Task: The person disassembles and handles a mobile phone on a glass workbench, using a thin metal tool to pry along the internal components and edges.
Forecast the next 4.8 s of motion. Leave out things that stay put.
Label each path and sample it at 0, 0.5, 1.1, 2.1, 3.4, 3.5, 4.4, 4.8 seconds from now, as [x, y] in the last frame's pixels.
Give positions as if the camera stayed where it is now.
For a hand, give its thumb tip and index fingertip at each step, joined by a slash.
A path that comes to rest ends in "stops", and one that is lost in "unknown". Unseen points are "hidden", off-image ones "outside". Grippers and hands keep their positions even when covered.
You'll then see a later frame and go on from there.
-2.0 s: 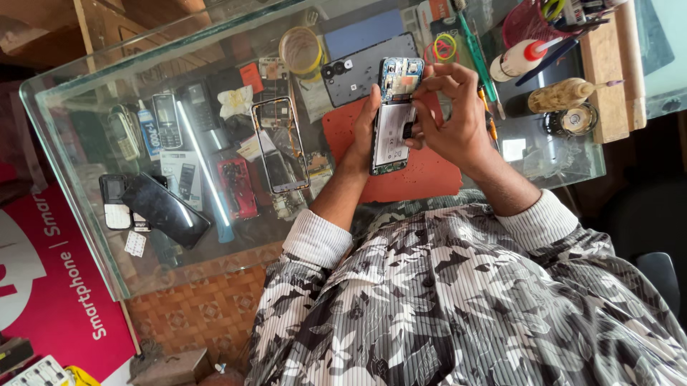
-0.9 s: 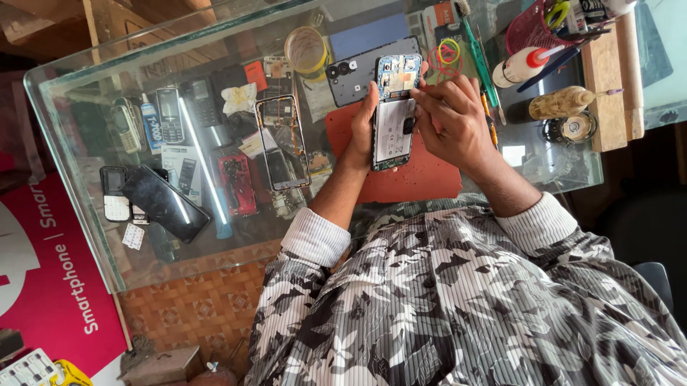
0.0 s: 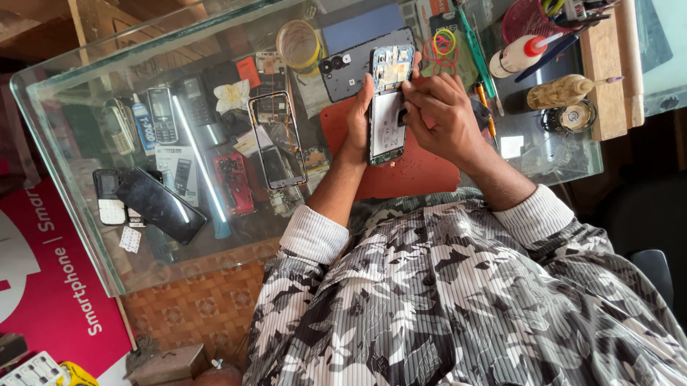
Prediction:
opened smartphone with exposed battery and black screen: [390, 104] [396, 106] [396, 106] [403, 100] [410, 103] stops
left hand: [364, 72]/[410, 62] [376, 77]/[419, 63] [378, 78]/[416, 65] [401, 86]/[407, 70] [411, 91]/[412, 69] stops
right hand: [411, 106]/[403, 87] [415, 102]/[406, 88] [410, 105]/[397, 89] [430, 89]/[436, 80] [432, 89]/[443, 64] [431, 90]/[441, 65] [429, 89]/[437, 85] [428, 91]/[435, 85]

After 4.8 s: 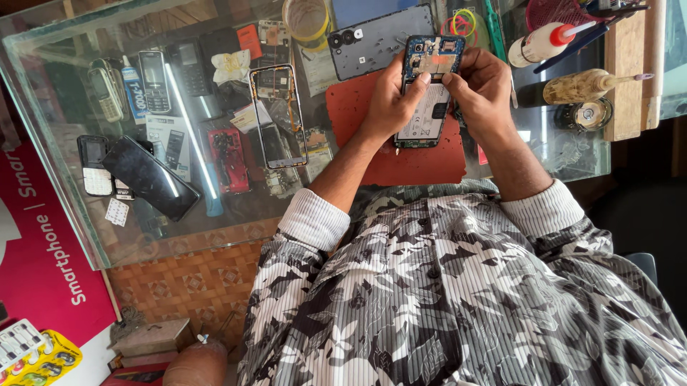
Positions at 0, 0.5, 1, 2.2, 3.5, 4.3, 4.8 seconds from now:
opened smartphone with exposed battery and black screen: [427, 91] [352, 62] [339, 53] [326, 48] [353, 49] [400, 33] [413, 45]
black plastic motherboard cover: [485, 110] [485, 110] [483, 111] [389, 34] [424, 15] stops
dark gray phone back panel: [380, 43] [380, 43] [380, 43] [380, 43] [408, 11] [406, 21] [406, 21]
left hand: [426, 77]/[431, 53] [320, 38]/[347, 14] [300, 24]/[332, 5] [278, 24]/[318, 1] [308, 17]/[351, 7] [345, 27]/[370, 4] [372, 32]/[372, 13]
right hand: [445, 75]/[452, 69] [479, 78]/[485, 58] [475, 120]/[484, 93] [406, 46]/[387, 38] [428, 44]/outside [408, 81]/outside [439, 43]/[431, 28]

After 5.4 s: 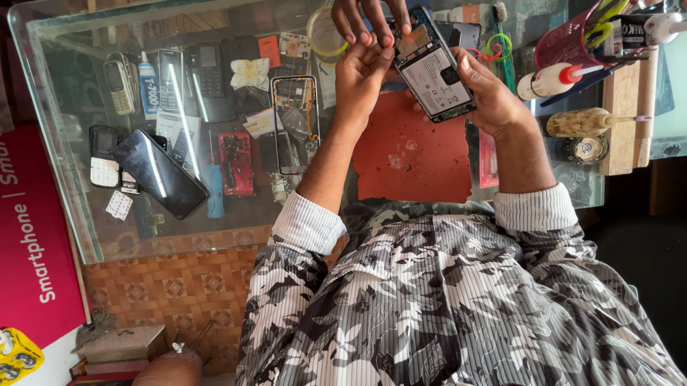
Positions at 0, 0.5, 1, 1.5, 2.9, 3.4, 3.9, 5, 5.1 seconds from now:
opened smartphone with exposed battery and black screen: [429, 66] [416, 52] [408, 81] [389, 76] [387, 113] [399, 117] stops
left hand: [388, 50]/[389, 34] [394, 63]/[398, 34] [374, 60]/[419, 37] [352, 48]/[405, 23] [388, 66]/[426, 72] [401, 79]/[436, 67] [405, 83]/[445, 77] [393, 80]/[433, 67] [393, 80]/[434, 67]
right hand: [465, 53]/[428, 52] [429, 99]/[431, 75] [406, 124]/[422, 84] [460, 101]/[458, 96] [417, 130]/[422, 114] [420, 103]/[456, 76] [433, 103]/[448, 80] [420, 111]/[411, 93] [422, 111]/[410, 93]

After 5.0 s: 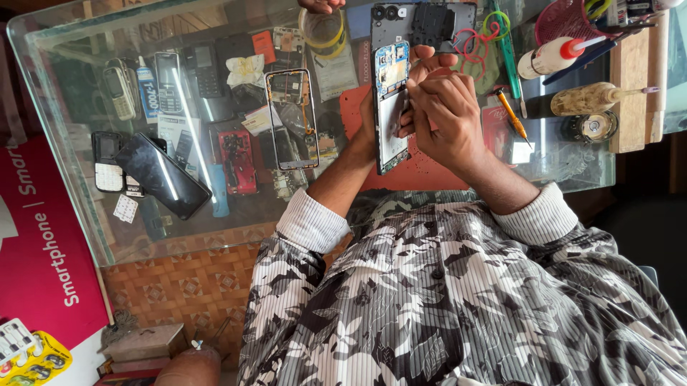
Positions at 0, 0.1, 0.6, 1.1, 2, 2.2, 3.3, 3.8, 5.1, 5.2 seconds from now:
opened smartphone with exposed battery and black screen: [392, 107] [393, 107] [395, 106] [398, 97] [400, 100] [401, 101] [402, 102] [402, 102] [402, 101] [402, 94]
left hand: [387, 69]/[429, 52] [387, 68]/[430, 52] [386, 63]/[428, 59] [389, 89]/[395, 65] [407, 69]/[397, 79] [408, 70]/[399, 81] [410, 70]/[402, 79] [410, 69]/[401, 81] [410, 68]/[399, 79] [406, 61]/[398, 72]
right hand: [417, 99]/[406, 81] [418, 99]/[404, 81] [414, 96]/[401, 74] [412, 124]/[414, 103] [427, 104]/[427, 110] [426, 106]/[428, 111] [428, 106]/[430, 113] [428, 106]/[430, 113] [429, 103]/[432, 111] [430, 99]/[433, 107]

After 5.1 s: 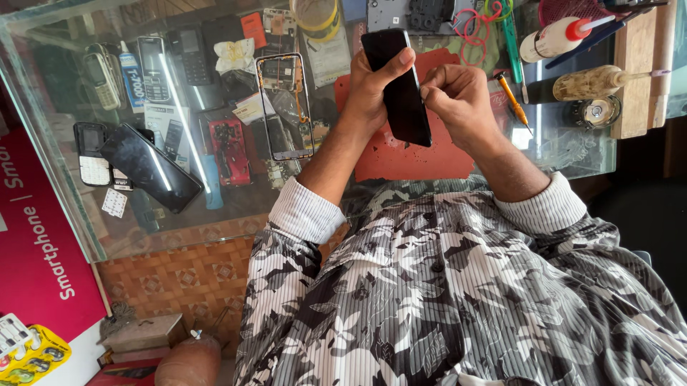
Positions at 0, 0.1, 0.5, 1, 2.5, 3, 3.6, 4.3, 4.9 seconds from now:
opened smartphone with exposed battery and black screen: [398, 89] [398, 82] [404, 48] [415, 20] hidden hidden hidden hidden hidden
light blue smartphone with black screen: [151, 168] [151, 168] [151, 168] [151, 168] [151, 168] [188, 173] [266, 136] [374, 109] [380, 111]
left hand: [407, 54]/[395, 66] [403, 47]/[394, 59] [338, 24]/[375, 8] [396, 35]/outside [191, 124]/[145, 141] [220, 173]/[164, 193] [255, 157]/[276, 107] [377, 103]/[378, 81] [381, 102]/[381, 88]
right hand: [426, 92]/[430, 100] [427, 86]/[430, 95] [427, 81]/[427, 58] [435, 41]/[438, 4] [424, 101]/[425, 92] [449, 79]/[449, 78] [428, 103]/[433, 98] [425, 110]/[427, 103] [562, 103]/[570, 110]

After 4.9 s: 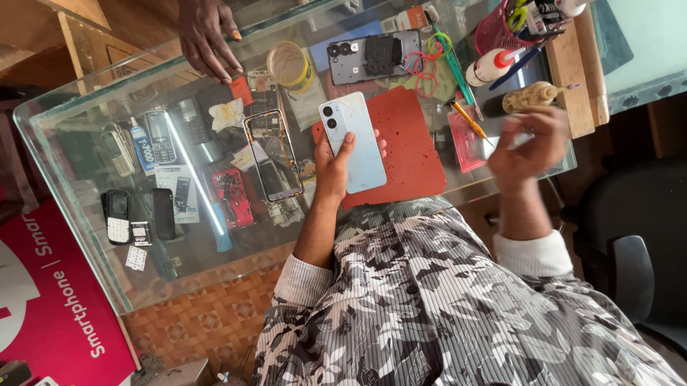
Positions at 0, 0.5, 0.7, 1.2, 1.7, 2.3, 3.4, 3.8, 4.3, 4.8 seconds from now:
opened smartphone with exposed battery and black screen: hidden [282, 45] [282, 45] [282, 45] [282, 45] [282, 45] [287, 56] [288, 74] [266, 118] [282, 131]
light blue smartphone with black screen: [353, 143] [355, 143] [354, 143] [353, 144] [356, 143] [364, 149] [361, 152] [360, 149] [360, 159] [353, 168]
left hand: [352, 135]/[352, 120] [352, 136]/[352, 119] [354, 137]/[353, 121] [355, 137]/[355, 122] [355, 136]/[356, 123] [369, 145]/[355, 133] [316, 47]/[305, 32] [258, 99]/[277, 59] [244, 147]/[273, 91] [265, 157]/[307, 88]
right hand: [514, 114]/[523, 119] [529, 114]/[569, 83] [526, 114]/[553, 85] [571, 77]/[587, 57] [588, 83]/[591, 70] [383, 122]/[384, 92] [368, 127]/[373, 105] [367, 125]/[372, 103] [370, 122]/[374, 105] [390, 127]/[383, 92]

